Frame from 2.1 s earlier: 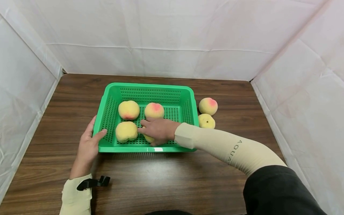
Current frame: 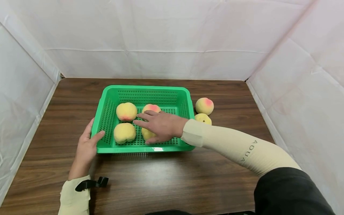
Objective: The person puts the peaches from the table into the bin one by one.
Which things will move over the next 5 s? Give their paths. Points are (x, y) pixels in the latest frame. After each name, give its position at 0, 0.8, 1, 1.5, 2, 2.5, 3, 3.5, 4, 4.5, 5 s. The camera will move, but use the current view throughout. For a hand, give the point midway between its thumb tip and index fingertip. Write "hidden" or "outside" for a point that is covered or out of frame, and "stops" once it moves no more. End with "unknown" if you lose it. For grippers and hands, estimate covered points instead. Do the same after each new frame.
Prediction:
right hand: (142, 132) (146, 126) (153, 119) (171, 108) unknown

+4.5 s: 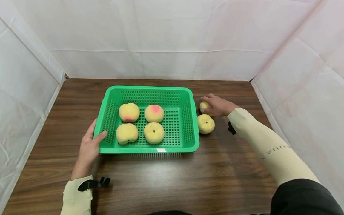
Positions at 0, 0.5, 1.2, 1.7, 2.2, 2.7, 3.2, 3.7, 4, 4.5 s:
yellow peach with pink blush: (207, 107) (209, 106) (212, 104) (211, 103) (205, 102) (199, 101) (189, 102) (182, 103) (177, 101) (174, 100)
right hand: (201, 105) (202, 103) (205, 102) (204, 102) (198, 103) (192, 101) (183, 104) (177, 105) (173, 104) (169, 104)

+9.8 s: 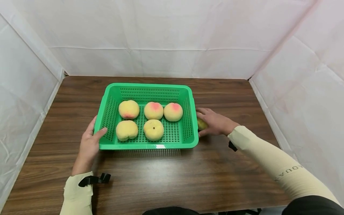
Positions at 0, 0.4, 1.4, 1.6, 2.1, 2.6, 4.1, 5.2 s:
yellow peach with dark stem spot: (204, 122) (205, 121) (210, 117) (210, 116) (209, 113) (204, 112) (172, 125) (171, 131)
right hand: (193, 124) (195, 124) (203, 119) (204, 118) (203, 116) (198, 115) (171, 129) (169, 135)

